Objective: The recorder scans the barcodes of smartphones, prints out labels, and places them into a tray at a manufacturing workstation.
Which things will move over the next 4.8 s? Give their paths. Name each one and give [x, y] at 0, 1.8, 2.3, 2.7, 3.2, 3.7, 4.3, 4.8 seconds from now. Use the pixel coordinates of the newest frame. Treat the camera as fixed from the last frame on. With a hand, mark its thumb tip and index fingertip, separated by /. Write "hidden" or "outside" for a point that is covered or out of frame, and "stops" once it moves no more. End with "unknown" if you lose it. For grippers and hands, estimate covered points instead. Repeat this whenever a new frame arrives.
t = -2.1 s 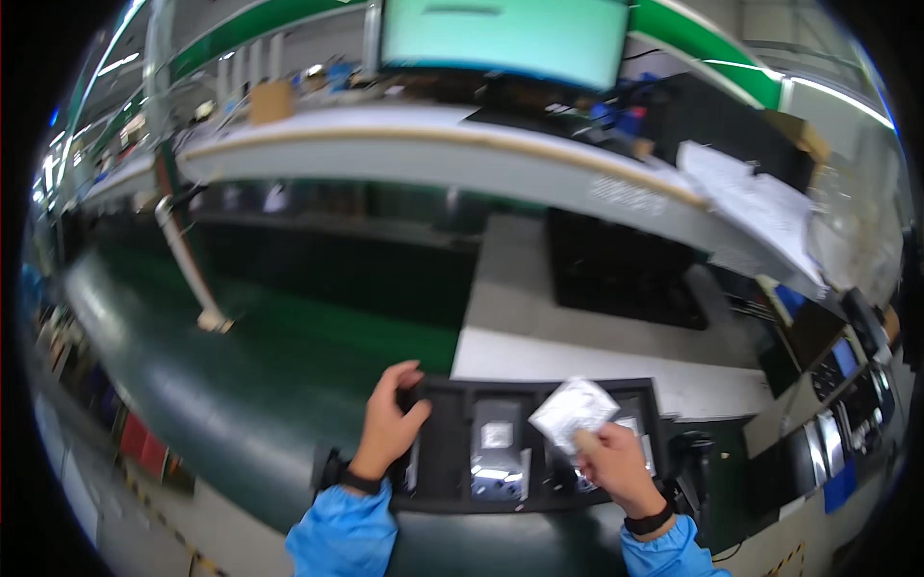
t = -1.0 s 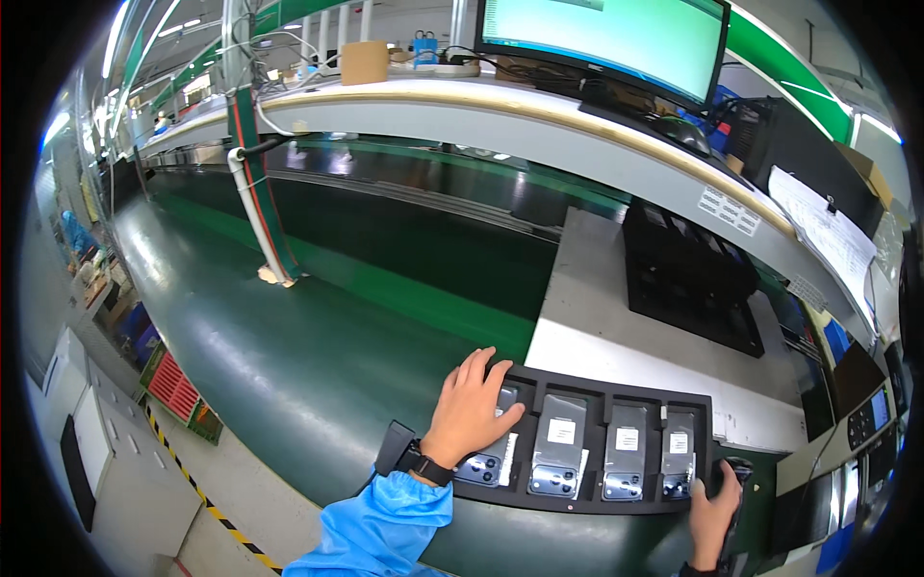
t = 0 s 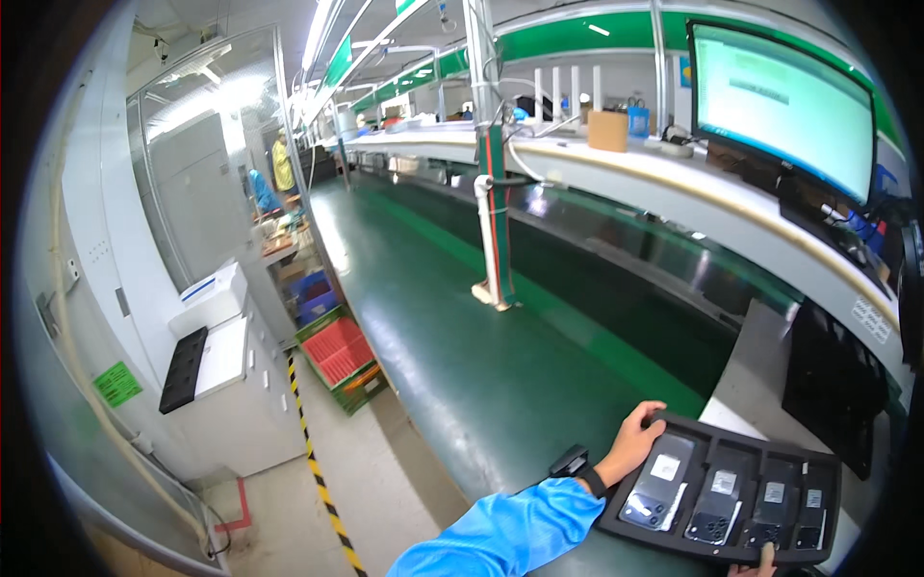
black foam phone tray: [736, 493] [837, 415] [832, 395] stops
left hand: [663, 424]/[664, 407] [668, 434]/[667, 432] [672, 455]/[672, 455] [715, 493]/[714, 496] [710, 475]/[706, 480] [702, 483]/[703, 486] [707, 480]/[702, 478] [710, 484]/[703, 484]
right hand: [774, 544]/[771, 532] [813, 423]/[807, 432] [692, 484]/[685, 486] [723, 499]/[718, 494] [713, 482]/[705, 487] [705, 486]/[697, 492] [740, 479]/[735, 488] [728, 486]/[725, 492]

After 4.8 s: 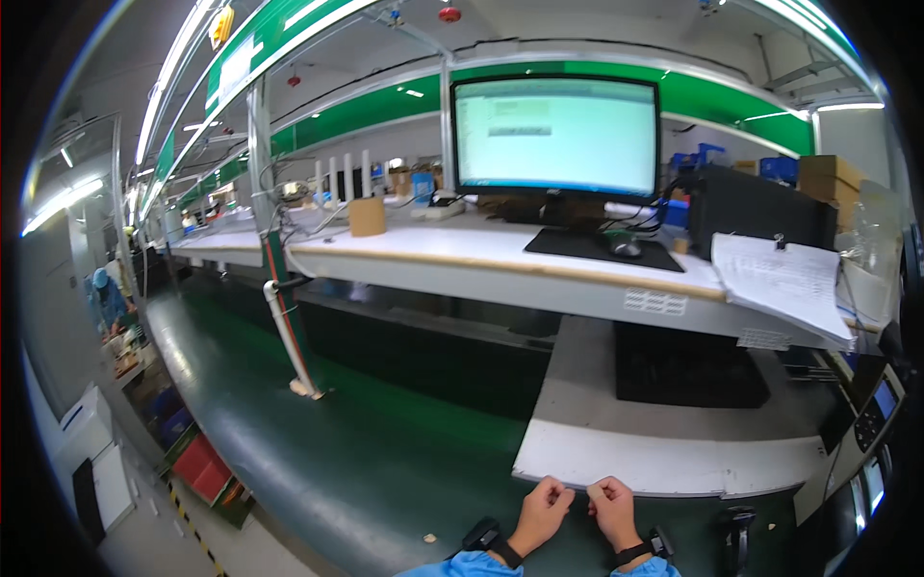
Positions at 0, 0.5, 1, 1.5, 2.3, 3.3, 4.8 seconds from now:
right hand: [590, 487]/[591, 493] [577, 502]/[580, 499] [582, 502]/[584, 499] [583, 502]/[590, 500] [581, 503]/[584, 501] [580, 501]/[582, 502] [580, 495]/[583, 504]

